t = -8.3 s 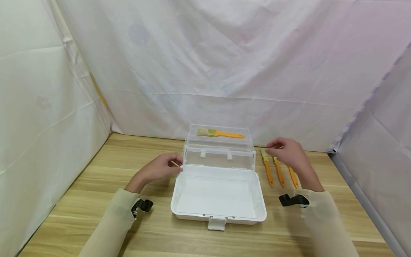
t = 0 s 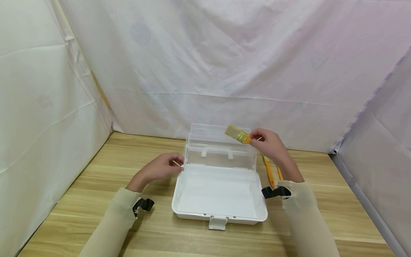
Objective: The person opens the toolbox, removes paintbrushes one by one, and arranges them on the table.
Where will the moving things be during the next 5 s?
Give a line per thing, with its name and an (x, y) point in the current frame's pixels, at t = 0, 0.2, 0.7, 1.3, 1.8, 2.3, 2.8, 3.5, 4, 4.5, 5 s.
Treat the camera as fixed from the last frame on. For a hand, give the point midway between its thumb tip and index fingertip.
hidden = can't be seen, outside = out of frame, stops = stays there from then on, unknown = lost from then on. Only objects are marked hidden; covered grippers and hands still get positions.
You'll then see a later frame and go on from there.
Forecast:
wide paintbrush with orange handle: (248, 140) (251, 141) (260, 144) (274, 150) (282, 152) (294, 156) (303, 162) (306, 168) stops
right hand: (250, 140) (254, 141) (263, 145) (277, 150) (285, 152) (297, 155) (308, 162) (311, 168) stops

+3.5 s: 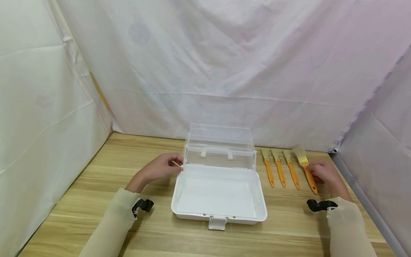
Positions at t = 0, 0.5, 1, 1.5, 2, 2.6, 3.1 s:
right hand: (311, 167) (310, 168) (311, 169) (312, 170) (312, 170) (314, 168) (286, 165)

